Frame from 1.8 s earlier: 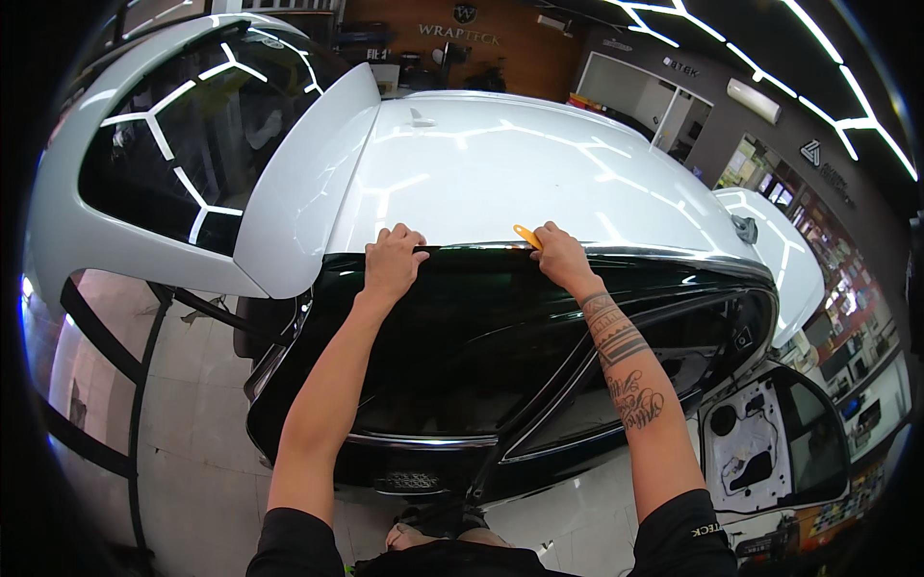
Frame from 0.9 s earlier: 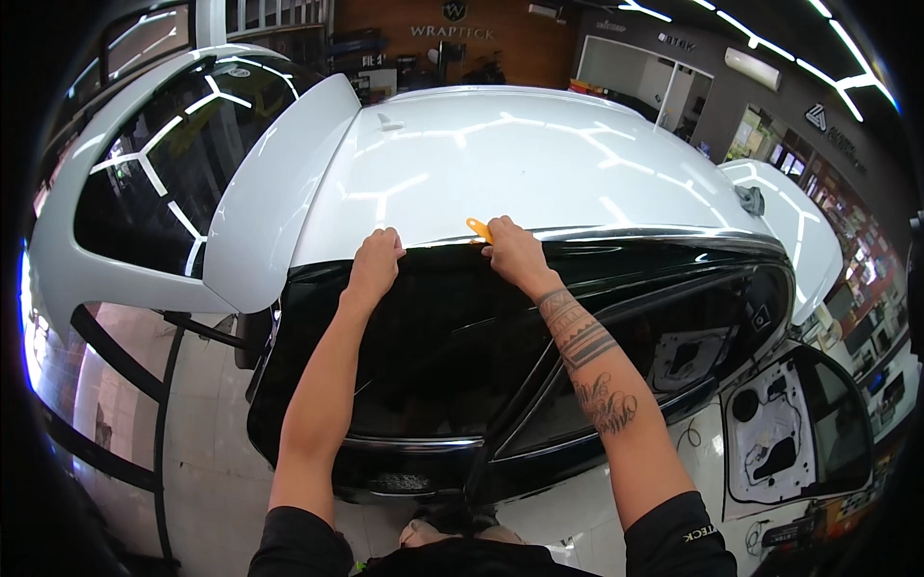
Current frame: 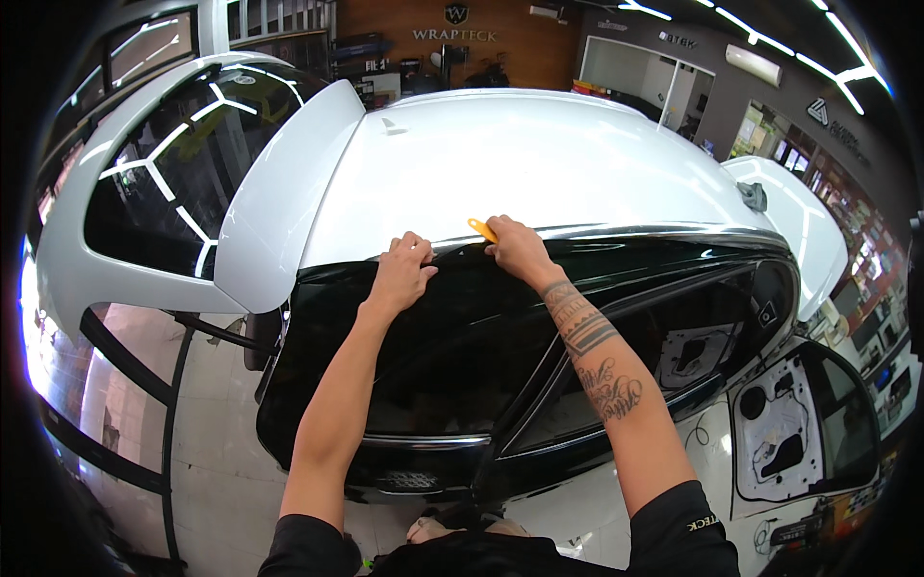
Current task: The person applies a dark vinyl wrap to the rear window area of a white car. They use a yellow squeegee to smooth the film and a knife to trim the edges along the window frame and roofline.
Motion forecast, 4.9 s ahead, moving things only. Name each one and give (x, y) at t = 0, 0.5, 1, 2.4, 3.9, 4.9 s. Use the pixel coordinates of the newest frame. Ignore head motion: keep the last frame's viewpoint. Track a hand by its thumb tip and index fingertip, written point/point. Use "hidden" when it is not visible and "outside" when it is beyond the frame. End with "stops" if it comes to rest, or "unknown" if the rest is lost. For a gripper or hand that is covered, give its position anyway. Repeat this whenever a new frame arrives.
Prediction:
yellow squeegee: (485, 232) (477, 262) (525, 287) (579, 283) (602, 294) (580, 302)
dark green vinyl wrap film: (465, 286) (474, 297) (484, 305) (531, 295) (572, 283) (540, 288)
left hand: (433, 271)/(426, 262) (454, 275)/(454, 270) (446, 289)/(452, 274) (479, 285)/(485, 267) (545, 275)/(562, 254) (500, 277)/(513, 265)
right hand: (487, 250)/(491, 234) (496, 260)/(495, 259) (536, 285)/(537, 283) (589, 279)/(592, 280) (596, 283)/(590, 266) (574, 288)/(566, 271)

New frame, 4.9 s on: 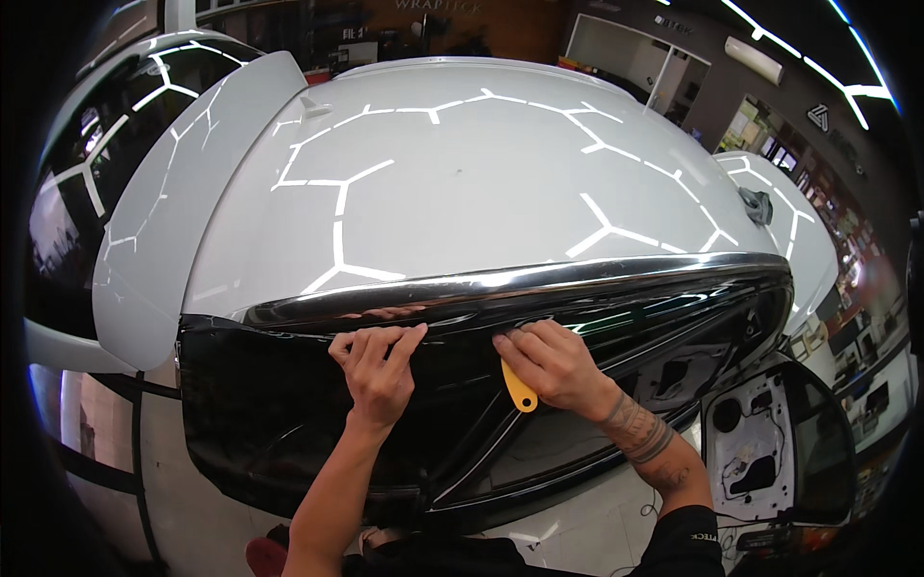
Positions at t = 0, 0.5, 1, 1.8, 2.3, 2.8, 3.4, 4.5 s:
yellow squeegee: (517, 384) (479, 393) (451, 411) (414, 390) (418, 379) (422, 375) (426, 372) (326, 378)
dark green vinyl wrap film: (459, 361) (439, 372) (397, 376) (349, 368) (335, 367) (332, 369) (347, 380) (295, 369)
left hand: (404, 341)/(421, 328) (409, 346)/(415, 331) (349, 357)/(351, 347) (303, 347)/(292, 332) (232, 319)/(230, 312) (256, 332)/(243, 321) (285, 358)/(278, 356) (269, 350)/(261, 338)
right hand: (511, 360)/(500, 337) (477, 368)/(462, 349) (448, 380)/(429, 364) (415, 371)/(404, 358) (419, 366)/(402, 353) (425, 366)/(403, 352) (425, 363)/(408, 348) (327, 359)/(313, 341)

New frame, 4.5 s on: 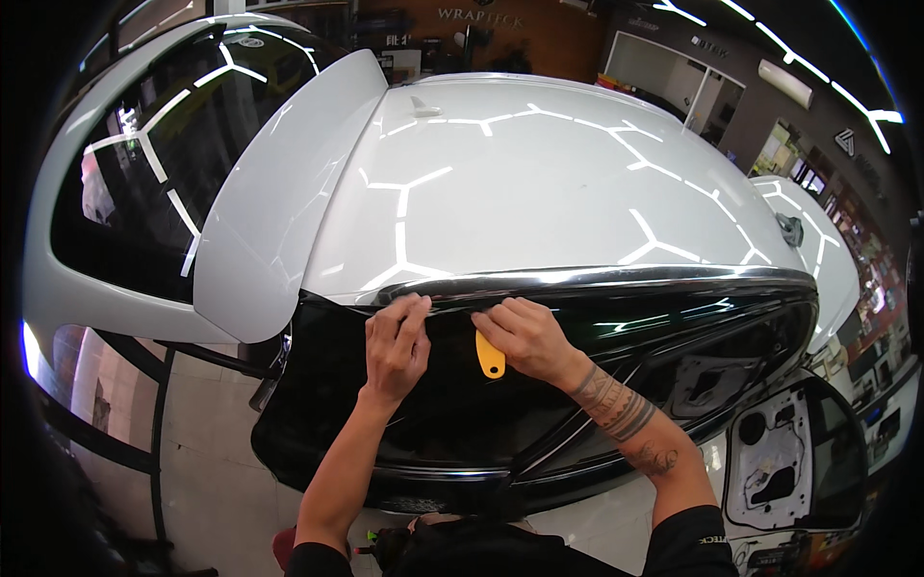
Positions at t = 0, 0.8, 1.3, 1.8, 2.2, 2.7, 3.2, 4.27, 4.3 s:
yellow squeegee: (488, 351) (447, 375) (437, 380) (409, 379) (426, 378) (430, 382) (397, 385) stops
dark green vinyl wrap film: (455, 343) (415, 350) (408, 355) (436, 364) (397, 354) (396, 356) (380, 361) stops
left hand: (419, 327)/(421, 313) (390, 322)/(388, 320) (386, 339)/(388, 328) (377, 333)/(385, 313) (356, 330)/(360, 305) (356, 338)/(361, 326) (364, 334)/(362, 323) (362, 337)/(366, 316) (364, 336)/(367, 314)
right hand: (490, 334)/(479, 317) (453, 351)/(435, 338) (443, 356)/(430, 341) (421, 360)/(413, 348) (431, 356)/(425, 343) (435, 354)/(421, 340) (404, 361)/(391, 346) (402, 363)/(404, 355) (405, 362)/(406, 354)

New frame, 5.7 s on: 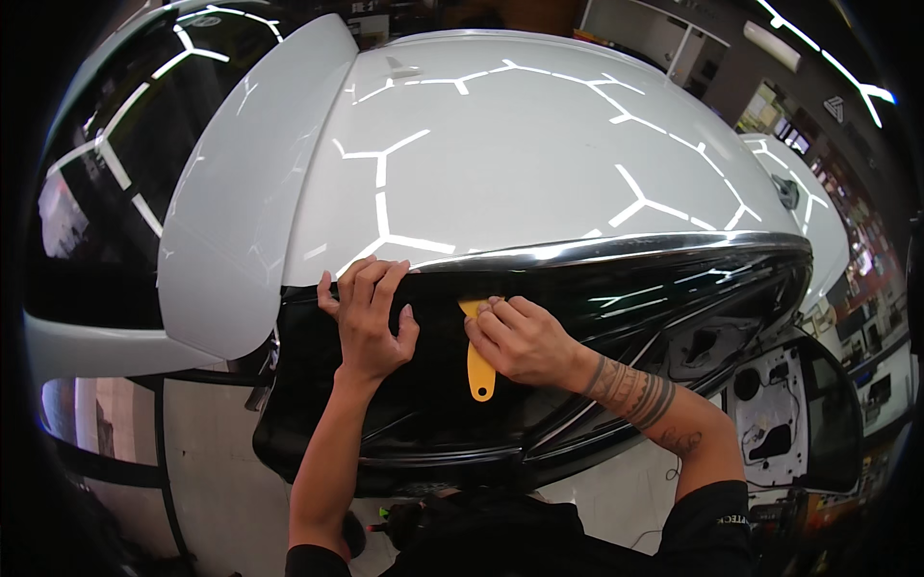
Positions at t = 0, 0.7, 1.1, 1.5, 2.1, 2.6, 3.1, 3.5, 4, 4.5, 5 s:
yellow squeegee: (478, 361) (534, 354) (517, 346) (512, 345) (500, 356) (501, 342) (544, 333) (583, 324) (628, 314) (674, 302) (698, 296)
dark green vinyl wrap film: (445, 320) (505, 312) (588, 289) (605, 288) (639, 289) (619, 281) (620, 289) (651, 286) (685, 278) (662, 287) (680, 278)
left hand: (401, 313)/(401, 268) (483, 296)/(488, 265) (514, 277)/(518, 259) (552, 263)/(566, 246) (605, 265)/(599, 264) (595, 245)/(589, 233) (555, 237)/(539, 232) (555, 270)/(572, 250) (624, 264)/(630, 250) (657, 264)/(660, 251) (674, 243)/(665, 241)
right hand: (482, 340)/(475, 321) (540, 328)/(539, 316) (527, 326)/(525, 314) (521, 329)/(523, 317) (509, 324)/(508, 314) (512, 324)/(514, 316) (551, 318)/(555, 304) (591, 308)/(593, 298) (632, 297)/(633, 285) (675, 287)/(677, 278) (696, 284)/(700, 275)

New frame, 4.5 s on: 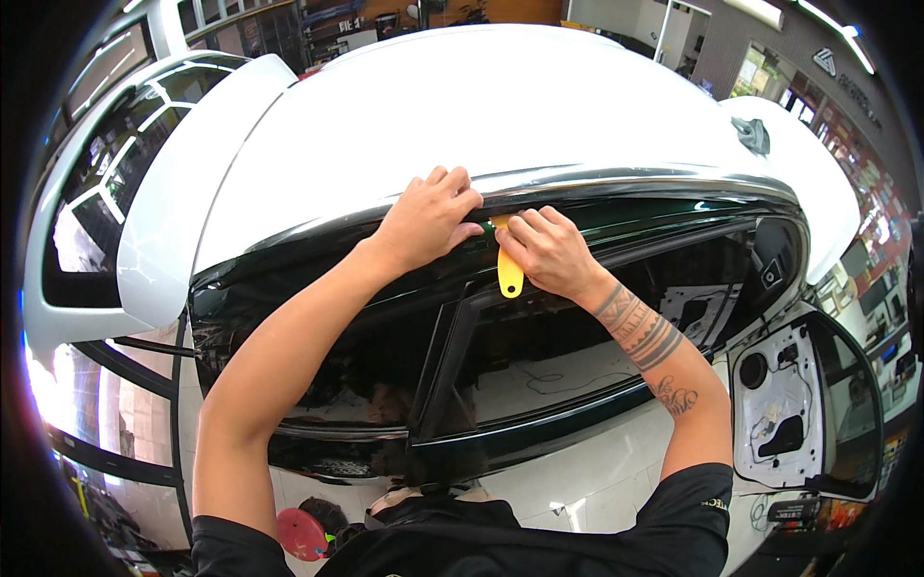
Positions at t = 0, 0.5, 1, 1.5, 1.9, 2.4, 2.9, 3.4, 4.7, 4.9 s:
yellow squeegee: (508, 265) (554, 256) (578, 241) (591, 223) (643, 197) (600, 227) (591, 244) (579, 254) (618, 228) (586, 225)
dark green vinyl wrap film: (484, 248) (513, 235) (512, 234) (510, 245) (502, 235) (497, 228) (525, 245) (520, 235) (485, 236) (478, 234)
left hand: (472, 223)/(470, 207) (493, 194)/(474, 194) (495, 208)/(473, 184) (507, 200)/(509, 165) (504, 194)/(504, 166) (524, 189)/(508, 181) (524, 232)/(512, 222) (507, 228)/(504, 220) (513, 195)/(509, 190) (511, 192)/(507, 189)
right hand: (507, 246)/(508, 235) (551, 241)/(551, 228) (573, 228)/(571, 216) (585, 220)/(571, 205) (611, 203)/(610, 191) (606, 211)/(586, 210) (580, 210)/(572, 214) (575, 220)/(564, 212) (617, 211)/(599, 212) (584, 209)/(570, 214)

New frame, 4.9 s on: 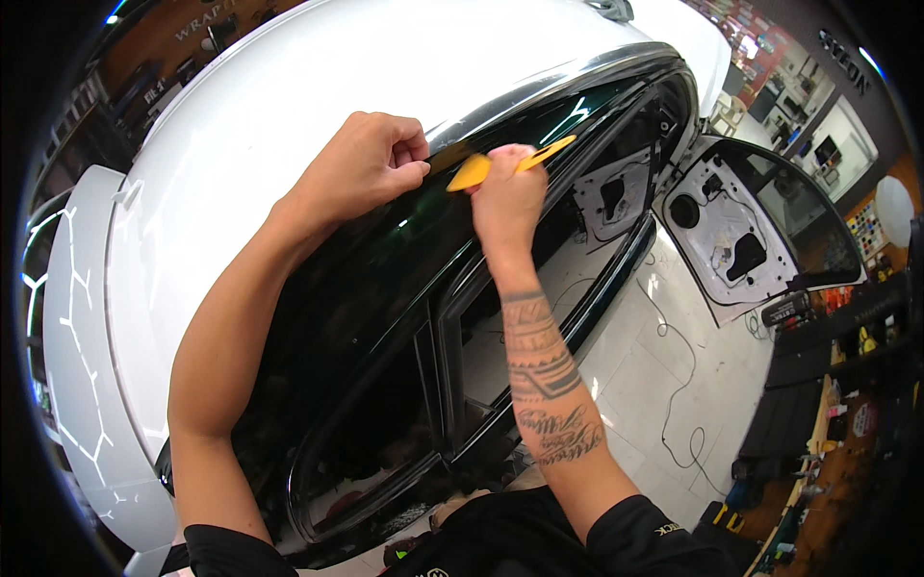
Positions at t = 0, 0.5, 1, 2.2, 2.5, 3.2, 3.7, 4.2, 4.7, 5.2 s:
yellow squeegee: (508, 163) (352, 285) (508, 252) (490, 107) (324, 105) (343, 107) stops
slim silver knife: hidden hidden hidden hidden hidden hidden (584, 127) (551, 126) stops
dark green vinyl wrap film: (409, 238) (414, 222) (394, 232) (360, 225) stops
left hand: (418, 167)/(410, 166) (428, 159)/(417, 158) (432, 163)/(412, 153) (461, 129)/(454, 104) (323, 133)/(288, 129) (338, 160)/(325, 127) (298, 364)/(292, 348) (224, 448)/(216, 437) stops
right hand: (504, 147)/(487, 160) (355, 270)/(349, 275) (484, 229)/(482, 235) (582, 172)/(582, 130) outside (855, 360)/(850, 356) (592, 148)/(586, 132) (548, 138)/(540, 124) (543, 138)/(546, 117) (536, 133)/(527, 129)

